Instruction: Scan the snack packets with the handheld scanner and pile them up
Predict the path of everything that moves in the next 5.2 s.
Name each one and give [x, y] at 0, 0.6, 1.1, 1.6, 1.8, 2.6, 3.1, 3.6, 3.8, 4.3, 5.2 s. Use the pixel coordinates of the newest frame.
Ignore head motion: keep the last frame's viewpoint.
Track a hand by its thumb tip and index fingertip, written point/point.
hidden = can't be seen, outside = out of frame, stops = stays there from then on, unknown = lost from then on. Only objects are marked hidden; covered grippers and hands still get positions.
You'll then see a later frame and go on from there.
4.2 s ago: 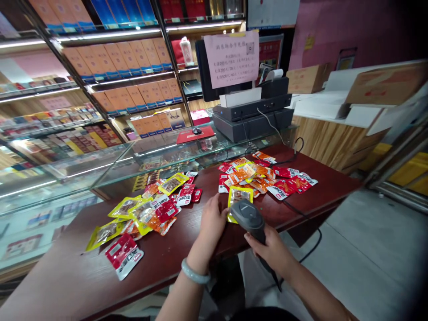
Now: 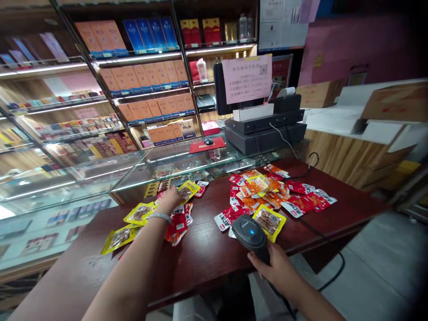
gray handheld barcode scanner: [251, 235] [255, 236] [248, 238] [248, 239] [252, 237] [252, 237] [246, 242] [242, 248] [239, 248] [244, 243] [250, 241]
yellow snack packet: [188, 190] hidden hidden [211, 198] [213, 198] [239, 213] stops
red and white snack packet: [177, 227] [177, 227] [177, 227] [177, 227] [177, 227] [192, 232] [195, 238] [201, 229] [205, 232] [215, 223] [248, 208]
right hand: [248, 252]/[246, 243] [253, 252]/[252, 253] [246, 257]/[240, 241] [247, 257]/[241, 242] [252, 255]/[247, 244] [252, 255]/[249, 250] [246, 261]/[243, 252] [243, 269]/[238, 249] [240, 269]/[234, 252] [244, 263]/[238, 247] [248, 259]/[249, 256]

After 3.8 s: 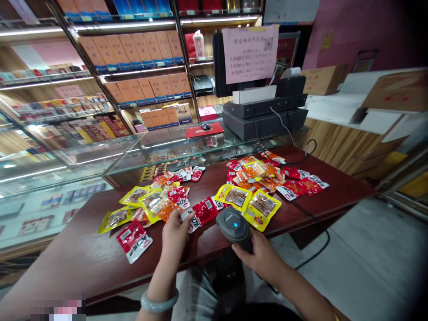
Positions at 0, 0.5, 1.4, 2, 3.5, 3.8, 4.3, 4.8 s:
gray handheld barcode scanner: [234, 226] [239, 222] [244, 220] [238, 225] [236, 214] [244, 212] [256, 208] [238, 213]
red and white snack packet: [201, 213] [212, 205] [246, 191] stops
orange snack packet: [165, 210] [165, 210] [173, 213] [170, 208] [213, 198] [233, 183] [243, 178] [243, 178]
left hand: [193, 212]/[184, 221] [204, 203]/[197, 211] [168, 212]/[167, 208] [180, 213]/[162, 217] [205, 206]/[200, 210] [228, 190]/[222, 194] [227, 188]/[225, 184] [206, 177]/[199, 169]
right hand: [234, 245]/[229, 230] [238, 239]/[233, 226] [242, 236]/[243, 234] [236, 242]/[234, 228] [234, 232]/[228, 219] [243, 228]/[237, 215] [254, 222]/[251, 218] [236, 228]/[231, 216]

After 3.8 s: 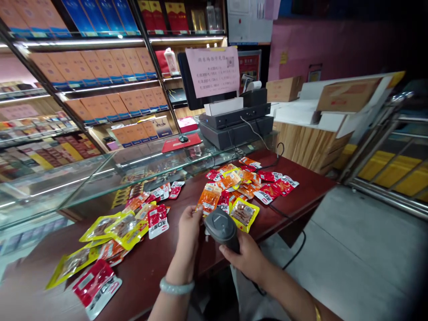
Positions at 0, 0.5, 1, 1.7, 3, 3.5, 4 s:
gray handheld barcode scanner: [221, 228] [234, 221] [216, 230] [218, 229] [212, 220] [217, 218] hidden
orange snack packet: [209, 199] [221, 191] stops
small red and white snack packet: [176, 189] [176, 189] [176, 188] [177, 204] [194, 193] [210, 182] [200, 183]
left hand: [205, 206]/[200, 211] [206, 203]/[205, 198] [186, 193]/[177, 186] [177, 208]/[166, 208] [197, 194]/[193, 198] [220, 182]/[216, 179] [171, 211]/[163, 209]
right hand: [221, 247]/[215, 233] [232, 238]/[230, 233] [215, 248]/[210, 234] [218, 247]/[213, 231] [211, 237]/[208, 227] [215, 234]/[213, 225] unknown

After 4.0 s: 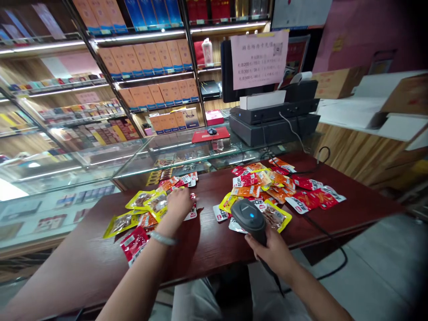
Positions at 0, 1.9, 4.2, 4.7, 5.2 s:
gray handheld barcode scanner: hidden hidden [205, 225] [211, 219] [216, 213]
red and white snack packet: [191, 207] [210, 187] stops
yellow snack packet: [158, 206] [158, 206] [173, 206] [182, 204] [227, 194]
left hand: [198, 198]/[190, 194] [203, 200]/[198, 190] [166, 203]/[162, 207] [172, 207]/[168, 214] [212, 198]/[211, 196]

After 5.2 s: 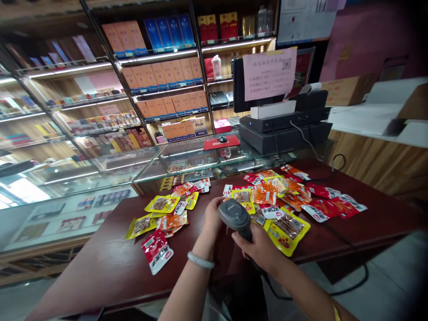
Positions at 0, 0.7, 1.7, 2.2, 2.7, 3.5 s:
gray handheld barcode scanner: [235, 217] [233, 219] [231, 230] [228, 236] [231, 233] [234, 235]
red and white snack packet: [202, 185] [203, 182] [189, 224] [188, 220] [189, 218] [188, 225]
left hand: [227, 202]/[226, 200] [216, 185]/[207, 179] [191, 235]/[185, 241] [191, 227]/[183, 237] [196, 223]/[179, 217] [192, 228]/[177, 234]
right hand: [231, 234]/[233, 231] [232, 234]/[229, 221] [231, 249]/[230, 243] [228, 255]/[228, 250] [232, 254]/[229, 245] [235, 255]/[231, 243]

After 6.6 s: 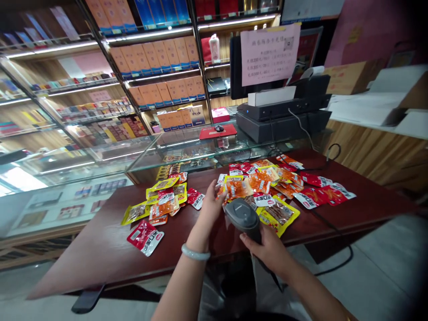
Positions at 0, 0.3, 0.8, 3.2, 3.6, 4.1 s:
gray handheld barcode scanner: [242, 217] [241, 217] [234, 222] [201, 233] [207, 225] [221, 217]
orange snack packet: [224, 193] [241, 188] stops
small red and white snack packet: [195, 198] [198, 198] [202, 216] [242, 171] stops
large red and white snack packet: [146, 237] [146, 237] [146, 237] [147, 238] [187, 214] [206, 202]
right hand: [241, 234]/[237, 224] [240, 234]/[237, 225] [233, 240]/[230, 228] [201, 253]/[199, 243] [207, 245]/[203, 232] [221, 235]/[217, 225]

